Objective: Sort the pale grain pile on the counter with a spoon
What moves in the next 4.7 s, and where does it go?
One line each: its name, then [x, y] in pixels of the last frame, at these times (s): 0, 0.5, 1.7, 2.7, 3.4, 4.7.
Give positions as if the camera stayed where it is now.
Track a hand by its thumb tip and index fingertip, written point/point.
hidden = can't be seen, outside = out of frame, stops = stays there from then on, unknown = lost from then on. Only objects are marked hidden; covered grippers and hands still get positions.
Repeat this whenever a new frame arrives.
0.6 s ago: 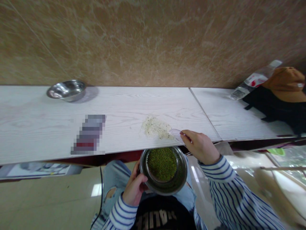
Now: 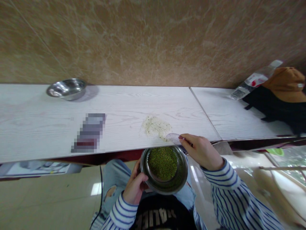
clear plastic spoon: [174, 138] [174, 140] [177, 134] [173, 141] [178, 132] [175, 138]
right hand: [182, 139]/[178, 140] [182, 141]/[177, 140] [184, 135]/[181, 135] [181, 143]/[177, 143] [186, 133]/[181, 132] [183, 139]/[178, 139]

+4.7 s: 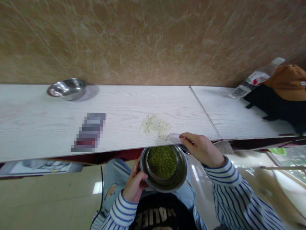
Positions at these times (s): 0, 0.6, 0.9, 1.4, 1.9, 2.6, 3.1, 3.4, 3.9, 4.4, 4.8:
right hand: [183, 138]/[177, 139] [184, 139]/[180, 141] [185, 136]/[182, 137] [184, 137]/[180, 138] [182, 141]/[177, 142] [182, 132]/[179, 131] [185, 135]/[181, 136] [185, 137]/[181, 138] [188, 140]/[184, 141] [184, 141]/[180, 141] [188, 138]/[184, 139]

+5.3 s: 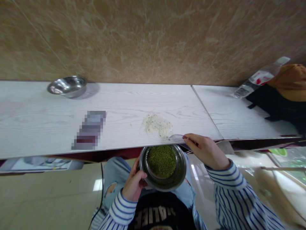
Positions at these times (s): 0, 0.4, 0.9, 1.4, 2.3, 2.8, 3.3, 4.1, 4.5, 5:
clear plastic spoon: [177, 138] [174, 140] [168, 140] [170, 132] [176, 138] [174, 140] [170, 140] [166, 135] [168, 134] [164, 135]
right hand: [186, 139]/[182, 140] [183, 142]/[179, 143] [177, 142]/[174, 141] [178, 132]/[174, 132] [185, 140]/[180, 140] [183, 142]/[178, 141] [179, 142]/[175, 141] [174, 136]/[171, 136] [175, 135]/[171, 135] [172, 136]/[168, 135]

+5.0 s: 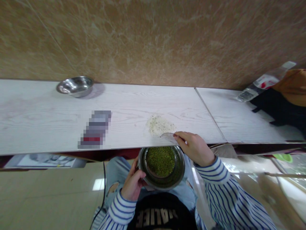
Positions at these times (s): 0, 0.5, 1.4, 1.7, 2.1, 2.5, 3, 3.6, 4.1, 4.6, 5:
steel bowl of green mung beans: [162, 166] [159, 165] [157, 166] [155, 167] [158, 166] [159, 165] [159, 165] [154, 164] stops
clear plastic spoon: [168, 137] [167, 136] [162, 141] [165, 146] [185, 134] [191, 129] [189, 127] [161, 120] [163, 113] [157, 106] [150, 114]
left hand: [145, 173]/[141, 155] [143, 172]/[139, 154] [141, 173]/[137, 154] [140, 176]/[137, 157] [143, 171]/[139, 155] [145, 170]/[139, 154] [144, 169]/[139, 154] [138, 169]/[134, 154] [138, 169]/[135, 154] [135, 169]/[132, 154] [136, 170]/[132, 154]
right hand: [176, 137]/[172, 137] [176, 137]/[172, 136] [169, 140]/[165, 139] [173, 147]/[169, 145] [193, 138]/[189, 135] [195, 131]/[194, 129] [193, 129]/[193, 126] [167, 122]/[165, 120] [169, 114]/[167, 112] [162, 104]/[161, 104] [156, 111]/[154, 112]

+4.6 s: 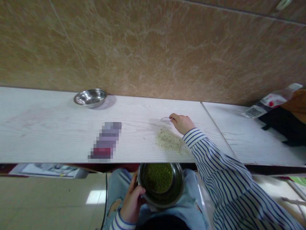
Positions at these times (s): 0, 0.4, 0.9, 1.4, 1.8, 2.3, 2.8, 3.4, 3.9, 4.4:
clear plastic spoon: [166, 120] [160, 129] [160, 137] [161, 143] [163, 145] [167, 145] [168, 139] [164, 146] [162, 153] [167, 146]
left hand: [144, 187]/[140, 169] [145, 189]/[140, 169] [146, 191]/[141, 170] stops
right hand: [171, 119]/[170, 118] [166, 127]/[164, 127] [167, 136]/[164, 135] [167, 142]/[165, 141] [170, 144]/[168, 141] [175, 147]/[172, 145] [174, 139]/[172, 137] [170, 148]/[168, 145] [170, 155]/[167, 151] [174, 146]/[171, 143]

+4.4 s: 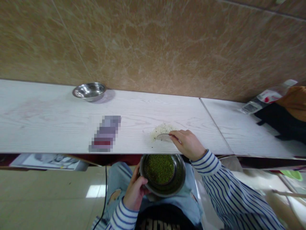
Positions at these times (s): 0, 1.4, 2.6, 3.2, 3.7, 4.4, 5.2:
clear plastic spoon: [164, 137] [170, 145] [170, 143] [171, 143] [172, 146] [166, 147] [164, 145]
right hand: [171, 137]/[169, 134] [178, 147]/[175, 144] [178, 145]/[175, 142] [179, 146]/[175, 143] [180, 149]/[177, 146] [175, 149]/[171, 146] [172, 147]/[169, 144]

